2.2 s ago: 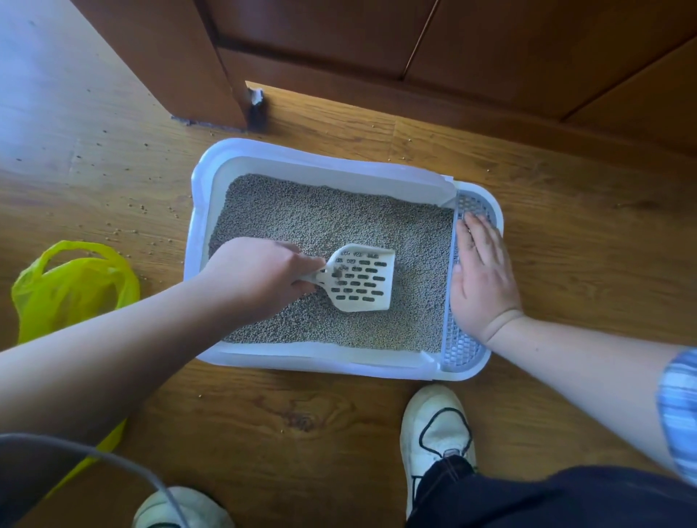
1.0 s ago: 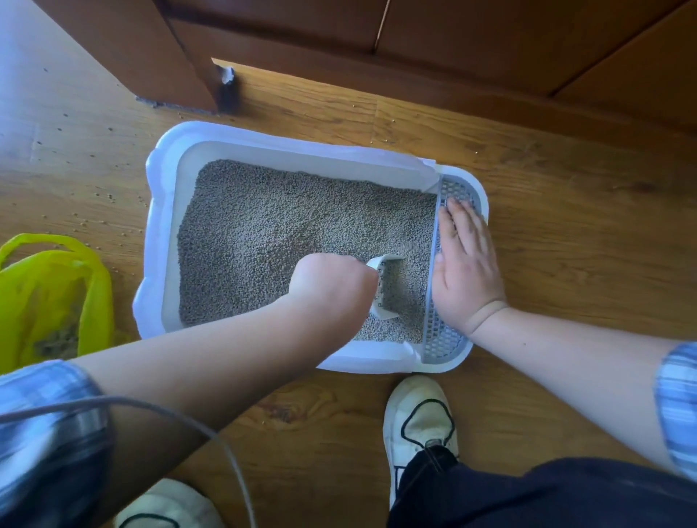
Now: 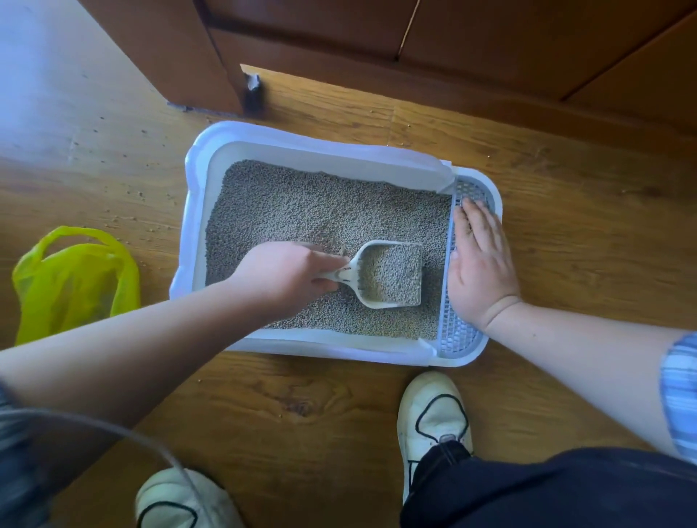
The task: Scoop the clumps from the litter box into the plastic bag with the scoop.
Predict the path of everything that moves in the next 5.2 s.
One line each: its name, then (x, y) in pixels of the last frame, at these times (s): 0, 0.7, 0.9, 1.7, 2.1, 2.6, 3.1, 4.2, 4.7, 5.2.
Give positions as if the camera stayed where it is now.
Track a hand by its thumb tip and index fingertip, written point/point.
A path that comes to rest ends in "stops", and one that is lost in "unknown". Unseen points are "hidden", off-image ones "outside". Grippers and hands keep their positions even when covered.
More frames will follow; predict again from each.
white slotted litter scoop: (368, 274) (367, 283) (368, 274) (352, 283) (387, 305) (396, 294) (401, 299) (368, 263) (364, 263) (354, 255)
left hand: (338, 278)/(354, 256) (337, 291)/(350, 267) (338, 284)/(350, 260) (323, 275)/(318, 278) (341, 306)/(354, 316) (352, 281)/(360, 294) (383, 300)/(383, 298) (340, 278)/(345, 249) (333, 278)/(339, 253) (329, 267)/(333, 254)

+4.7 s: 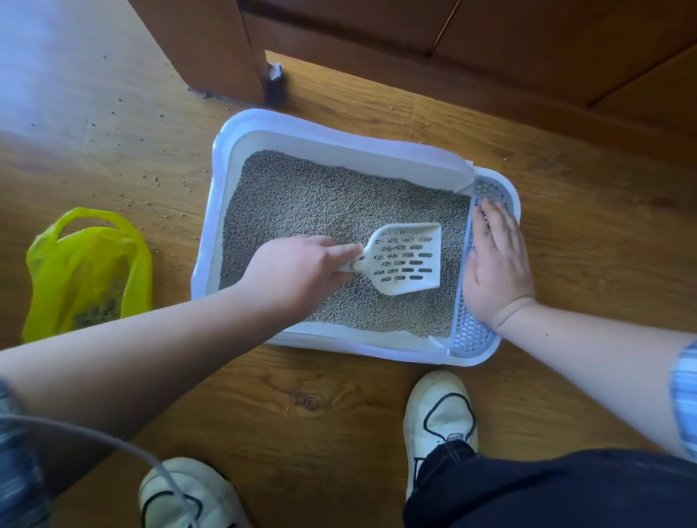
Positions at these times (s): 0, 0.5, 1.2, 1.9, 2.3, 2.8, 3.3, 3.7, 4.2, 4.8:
white slotted litter scoop: (383, 259) (373, 250) (340, 214) (341, 228) (349, 221) (292, 211) (440, 219) (296, 253) (431, 271) (409, 234)
left hand: (351, 272)/(358, 248) (348, 262)/(351, 249) (305, 225)/(303, 210) (334, 274)/(342, 269) (193, 261)/(212, 209) (212, 268)/(201, 188) (215, 265)/(217, 178) (215, 264)/(210, 181) stops
right hand: (475, 251)/(480, 207) (475, 251)/(479, 208) (436, 252)/(411, 223) (338, 248)/(315, 243) (371, 248)/(384, 272) (317, 214)/(322, 211) (486, 220)/(481, 228) (317, 264)/(328, 258) (451, 283)/(464, 283) (433, 243)/(451, 244)

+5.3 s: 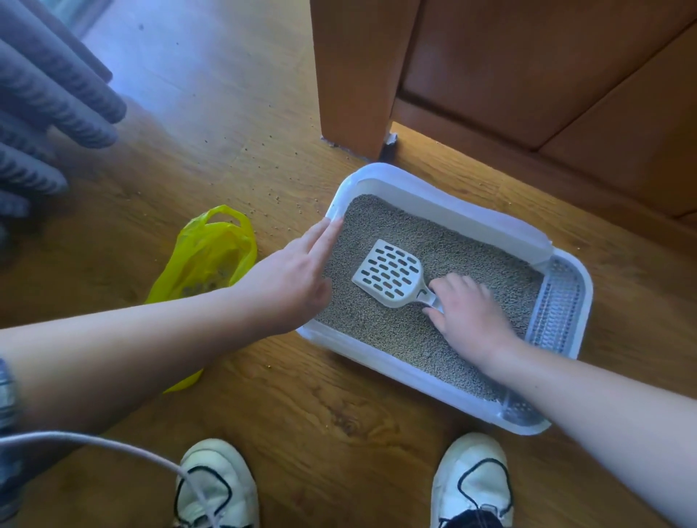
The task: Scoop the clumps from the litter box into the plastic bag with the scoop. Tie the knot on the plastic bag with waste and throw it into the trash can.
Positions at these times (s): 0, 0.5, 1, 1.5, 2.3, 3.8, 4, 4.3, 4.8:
yellow plastic bag: (204, 272) (204, 272) (184, 305) (192, 309) (56, 92) hidden hidden (255, 180) (253, 132)
left hand: (324, 278)/(336, 216) (325, 275)/(329, 212) (125, 336)/(122, 317) (135, 384)/(109, 385) outside unknown
right hand: (423, 307)/(430, 293) (411, 271)/(416, 267) (219, 232)/(190, 213) (215, 226)/(223, 226) outside/(121, 41) unknown

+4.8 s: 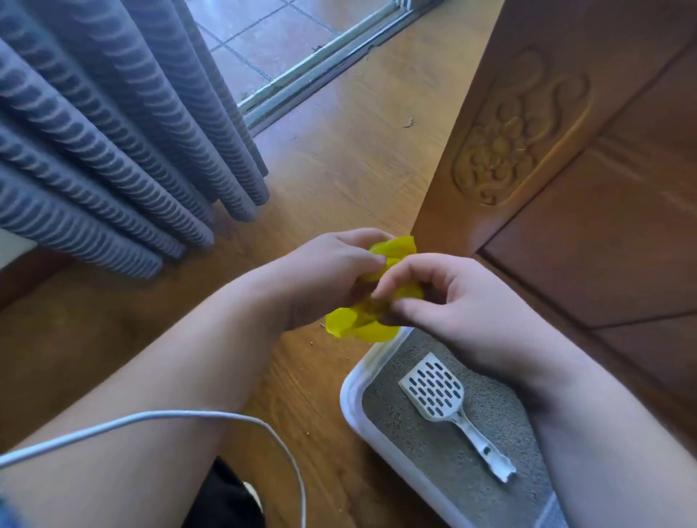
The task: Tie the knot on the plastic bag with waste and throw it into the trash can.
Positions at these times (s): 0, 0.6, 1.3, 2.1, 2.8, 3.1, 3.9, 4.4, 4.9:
yellow plastic bag: (376, 296) (388, 325) (377, 313) (398, 284) (383, 290) (403, 258) (478, 409) hidden hidden
left hand: (383, 273)/(409, 261) (390, 276)/(427, 264) (354, 280)/(388, 282) (322, 205)/(322, 205) (393, 250)/(389, 228) (415, 325)/(410, 227) (472, 497)/(502, 439) unknown
right hand: (390, 305)/(376, 302) (406, 264)/(402, 267) (423, 267)/(418, 242) (457, 275)/(473, 301) (397, 248)/(409, 254) (447, 210)/(452, 212) unknown

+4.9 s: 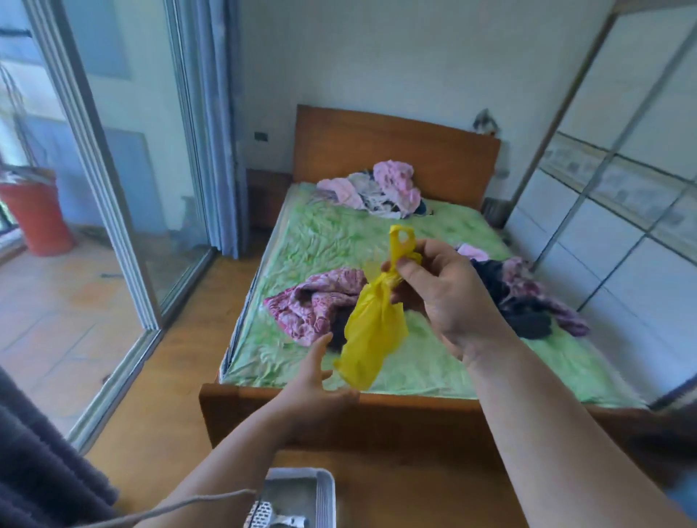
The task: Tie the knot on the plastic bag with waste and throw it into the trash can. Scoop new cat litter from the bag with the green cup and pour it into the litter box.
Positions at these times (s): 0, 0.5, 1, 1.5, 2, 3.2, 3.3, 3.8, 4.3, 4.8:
yellow plastic bag: (372, 324) (673, 375) outside outside outside outside outside outside outside hidden
left hand: (360, 396)/(333, 334) (677, 429)/(654, 395) outside outside outside outside outside outside outside outside
right hand: (399, 259)/(391, 261) outside outside outside outside outside outside outside outside outside

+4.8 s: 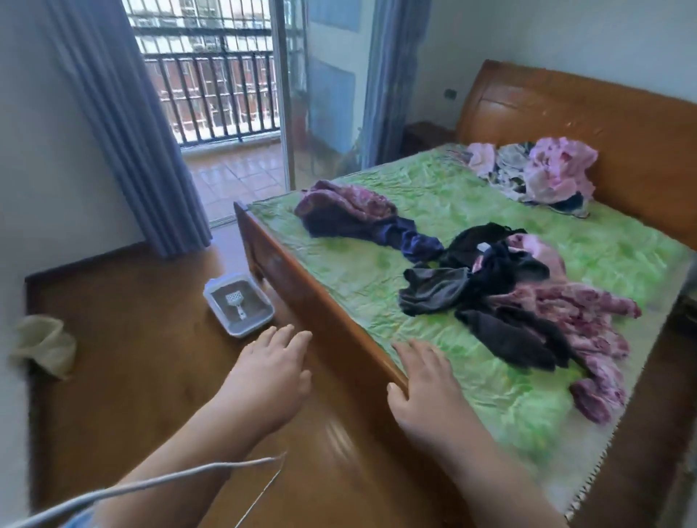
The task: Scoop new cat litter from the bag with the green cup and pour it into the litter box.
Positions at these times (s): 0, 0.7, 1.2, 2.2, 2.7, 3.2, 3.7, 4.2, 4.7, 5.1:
cream and yellow cat litter bag: (46, 346) (46, 346) (46, 346) (46, 346) (46, 346) (47, 349) (19, 290) outside (1, 90) (83, 79)
left hand: (309, 364)/(308, 322) (181, 267)/(171, 250) (69, 244)/(52, 234) outside (20, 315)/(9, 316) (33, 346)/(32, 347) outside outside outside (26, 36)/(32, 33)
right hand: (390, 374)/(395, 328) (235, 252)/(226, 231) (117, 218)/(100, 204) outside (29, 288)/(25, 293) (36, 318)/(32, 323) (9, 255)/(7, 256) outside (10, 48)/(13, 55) (94, 41)/(96, 47)

